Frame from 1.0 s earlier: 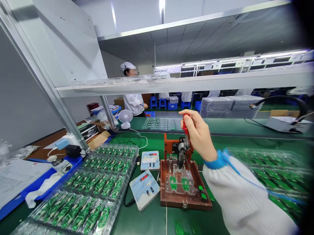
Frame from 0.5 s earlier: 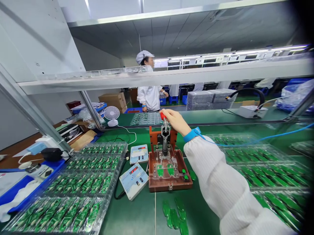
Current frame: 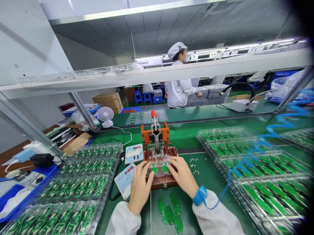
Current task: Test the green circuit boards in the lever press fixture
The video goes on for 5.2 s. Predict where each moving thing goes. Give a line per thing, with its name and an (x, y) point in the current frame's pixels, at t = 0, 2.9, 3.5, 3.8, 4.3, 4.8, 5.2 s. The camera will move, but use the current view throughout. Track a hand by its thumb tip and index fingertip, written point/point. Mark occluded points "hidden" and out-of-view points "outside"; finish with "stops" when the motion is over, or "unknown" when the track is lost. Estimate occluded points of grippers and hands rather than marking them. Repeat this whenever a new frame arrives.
green circuit board: (161, 206) hidden (162, 203) (162, 202) (155, 169) stops
green circuit board: (174, 199) (174, 199) (175, 202) (175, 201) (166, 169) stops
left hand: (150, 172)/(151, 165) (163, 192)/(164, 194) (161, 210)/(163, 204) (161, 210)/(162, 204) (155, 171)/(155, 168) (154, 172)/(156, 170) (151, 175)/(152, 173)
right hand: (169, 165)/(166, 163) (254, 188)/(245, 183) (178, 209)/(173, 199) (177, 210)/(172, 199) (166, 173)/(163, 165) (165, 173)/(163, 168) (165, 173)/(163, 169)

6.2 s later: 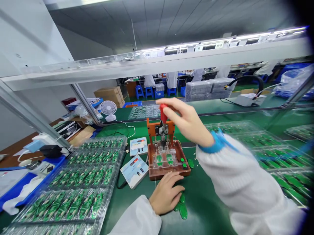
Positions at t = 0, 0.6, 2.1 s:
red-handled press lever: (163, 111) (164, 136) (165, 136)
left hand: (179, 192)/(185, 190) (181, 192)/(186, 190) (141, 172)/(141, 149)
right hand: (163, 108)/(155, 104) (169, 152)/(162, 145) (167, 157)/(164, 145)

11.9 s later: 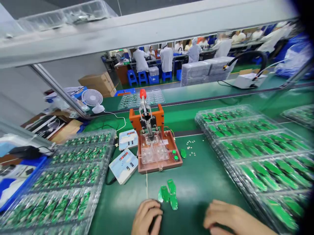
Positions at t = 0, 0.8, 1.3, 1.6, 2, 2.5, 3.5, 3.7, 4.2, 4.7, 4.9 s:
red-handled press lever: (143, 94) (143, 94) (143, 94) (143, 94) (143, 94) (141, 91) (147, 134) stops
green circuit board: (165, 193) (164, 194) (149, 156) stops
green circuit board: (172, 187) (172, 189) (161, 154) (160, 155) (160, 156) (158, 156) (158, 156) hidden hidden hidden hidden
left hand: (159, 212)/(163, 211) (162, 199)/(164, 191) (149, 158)/(150, 154) (149, 159)/(150, 156) (148, 165)/(149, 160) (165, 184)/(169, 178) (165, 185)/(170, 181) (148, 175)/(153, 174) (132, 168)/(133, 143) (131, 169)/(130, 142) (128, 170)/(127, 144)
right hand: (196, 164)/(196, 170) (173, 195)/(170, 185) (161, 158)/(159, 152) (161, 159)/(160, 155) (166, 149)/(164, 148) (138, 74)/(138, 86) (156, 154)/(143, 150) stops

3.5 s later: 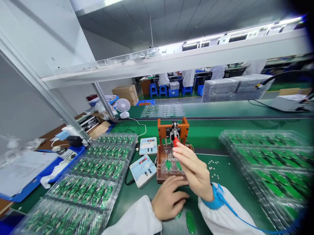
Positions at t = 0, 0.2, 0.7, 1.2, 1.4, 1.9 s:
left hand: (184, 199)/(190, 197) (168, 183)/(172, 184) (150, 174)/(152, 150) (149, 174)/(150, 148) (146, 174)/(147, 149) (146, 177)/(148, 150)

